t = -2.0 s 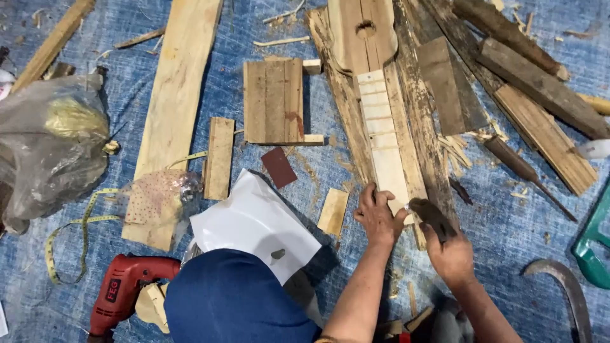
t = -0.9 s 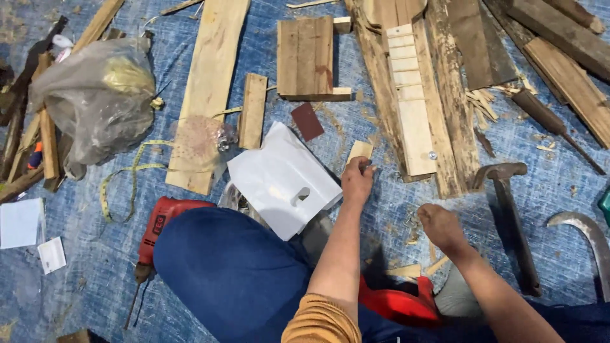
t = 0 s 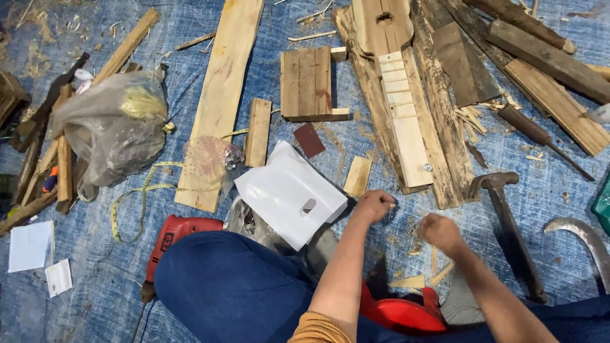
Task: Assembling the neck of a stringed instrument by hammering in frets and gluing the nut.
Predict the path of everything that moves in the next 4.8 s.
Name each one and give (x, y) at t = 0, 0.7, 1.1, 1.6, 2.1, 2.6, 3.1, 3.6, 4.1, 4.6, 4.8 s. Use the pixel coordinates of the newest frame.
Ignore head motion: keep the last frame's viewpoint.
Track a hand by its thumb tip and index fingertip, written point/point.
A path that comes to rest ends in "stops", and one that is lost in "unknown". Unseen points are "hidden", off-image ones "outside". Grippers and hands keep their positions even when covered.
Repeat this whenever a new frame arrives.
small shiny metal fitting: (392, 205) (429, 194) (432, 195) (431, 188) (433, 185) (437, 185) (440, 183) (444, 184) (433, 185) (433, 189) (434, 190)
left hand: (391, 205)/(390, 203) (420, 193)/(422, 184) (430, 194)/(426, 185) (426, 186)/(425, 180) (425, 181)/(427, 175) (429, 178)/(433, 175) (436, 183)/(437, 175) (440, 185)/(442, 179) (425, 178)/(430, 184) (428, 182)/(429, 190) (428, 183)/(428, 190)
right hand: (420, 232)/(420, 227) (435, 196)/(434, 187) (433, 195)/(436, 186) (432, 194)/(437, 181) (435, 191)/(442, 178) (440, 189)/(446, 177) (441, 189)/(449, 180) (447, 191)/(451, 181) (436, 195)/(438, 180) (433, 197)/(437, 183) (437, 198)/(438, 185)

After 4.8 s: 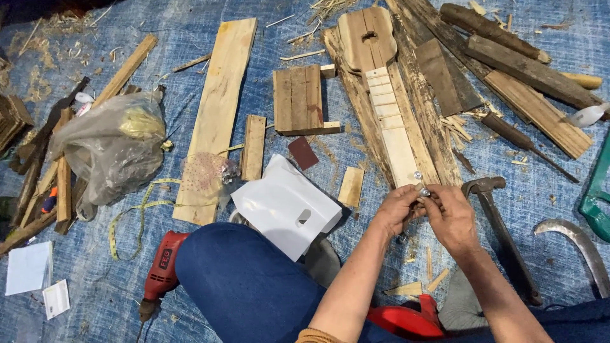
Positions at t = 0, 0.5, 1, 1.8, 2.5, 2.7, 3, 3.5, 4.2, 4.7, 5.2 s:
claw hammer: (500, 231) (500, 231) (500, 231) (500, 231) (500, 231) (500, 231) (500, 231) (500, 231) (500, 231) (504, 216) (499, 194)
small shiny metal fitting: (424, 191) (423, 193) (419, 183) (411, 172) (410, 170) (411, 170) stops
left hand: (418, 185)/(418, 192) (417, 193)/(418, 195) (413, 184)/(415, 188) (393, 189)/(396, 186) (391, 184)/(392, 183) (391, 187)/(391, 183) (391, 186)/(392, 182) (409, 170)/(402, 159) (415, 180)/(412, 170) stops
right hand: (426, 199)/(427, 186) (422, 197)/(426, 188) (425, 186)/(423, 179) (413, 173)/(415, 170) (413, 171)/(413, 168) (415, 170)/(414, 169) (414, 170)/(414, 169) (415, 171)/(414, 169) (457, 169)/(459, 161) (498, 220)/(509, 218) (488, 206)/(502, 207)

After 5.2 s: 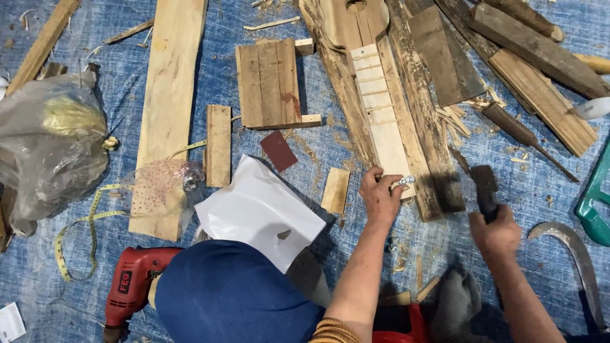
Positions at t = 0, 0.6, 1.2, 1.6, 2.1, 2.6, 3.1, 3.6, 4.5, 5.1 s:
claw hammer: (488, 202) (458, 206) (463, 209) (462, 198) (455, 234) (455, 234) (455, 234) (466, 197) (452, 202) (434, 201)
left hand: (405, 188)/(402, 181) (407, 186)/(401, 178) (406, 188)/(400, 179) (403, 187)/(398, 179) (404, 184)/(397, 177) (396, 181)/(382, 168) (403, 183)/(397, 174) stops
right hand: (477, 216)/(490, 216) (442, 217)/(457, 216) (452, 213)/(468, 216) (441, 183)/(440, 185) (407, 185)/(409, 177) (410, 175)/(411, 170) (411, 178)/(408, 180) (465, 192)/(471, 188) (439, 215)/(452, 211) (429, 217)/(442, 208)

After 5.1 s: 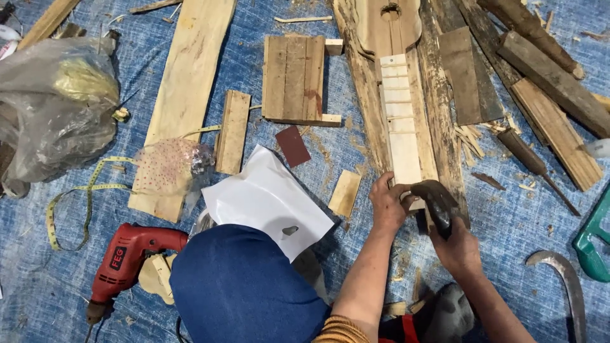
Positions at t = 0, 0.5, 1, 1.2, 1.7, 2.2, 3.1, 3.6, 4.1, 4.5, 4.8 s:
claw hammer: (442, 217) (442, 219) (445, 218) (445, 221) (447, 223) (443, 220) (436, 217) (459, 219) (445, 222) (452, 215) (450, 212)
right hand: (434, 233)/(447, 226) (436, 234)/(447, 230) (435, 232)/(449, 230) (435, 236)/(442, 241) (438, 239)/(448, 232) (435, 234)/(445, 228) (428, 233)/(443, 230) (444, 228)/(459, 230) (432, 234)/(439, 225) (438, 226)/(452, 214) (435, 223)/(443, 225)

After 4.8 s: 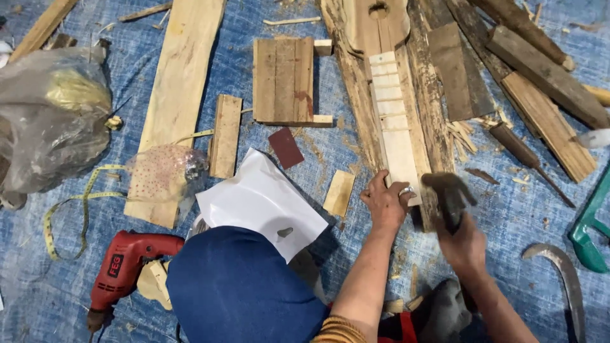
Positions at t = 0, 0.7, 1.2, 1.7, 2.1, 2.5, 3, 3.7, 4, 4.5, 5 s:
claw hammer: (452, 210) (478, 218) (462, 234) stops
small shiny metal fitting: hidden hidden hidden hidden (405, 201) (397, 202) (405, 205) (406, 208) (424, 191) hidden hidden
left hand: (410, 196)/(404, 188) (410, 199)/(402, 182) (404, 192)/(400, 187) (371, 186)/(369, 183) (378, 191)/(378, 189) (401, 209)/(396, 195) (378, 190)/(377, 185) (371, 189)/(371, 186) (363, 192)/(361, 190) (351, 203)/(352, 203) (360, 209)/(359, 201)
right hand: (437, 221)/(447, 223) (480, 217)/(491, 214) (422, 213)/(426, 202) (431, 199)/(434, 190) (408, 204)/(408, 194) (403, 204)/(403, 194) (408, 209)/(406, 201) (411, 209)/(412, 204) (426, 198)/(426, 196) (423, 199)/(423, 187) (382, 229)/(386, 222)

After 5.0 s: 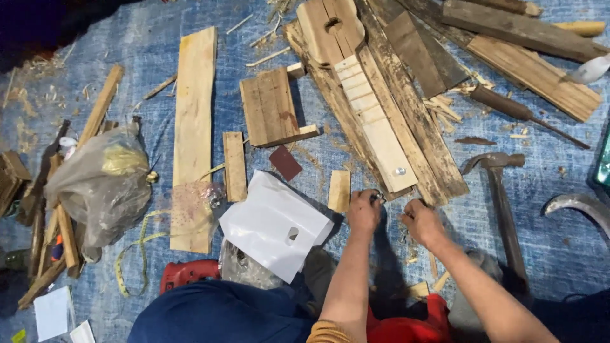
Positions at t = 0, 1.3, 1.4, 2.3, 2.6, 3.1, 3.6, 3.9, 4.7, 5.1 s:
small shiny metal fitting: hidden (395, 212) (396, 209) (415, 180) (414, 181) (410, 181) stops
left hand: (378, 202)/(376, 195) (392, 203)/(388, 204) (391, 204)/(390, 205) (405, 192)/(399, 172) (404, 186)/(398, 172) (407, 184)/(398, 175) (409, 185)/(402, 174) (410, 183)/(403, 171) (412, 180)/(406, 172) (413, 185)/(409, 177)
right hand: (403, 217)/(407, 211) (398, 216)/(397, 205) (400, 214)/(399, 205) (419, 180)/(418, 177) (417, 181)/(415, 177) (415, 181)/(413, 179) (417, 179)/(414, 178) (416, 182)/(415, 178) (441, 176)/(440, 174) (495, 219)/(513, 211)

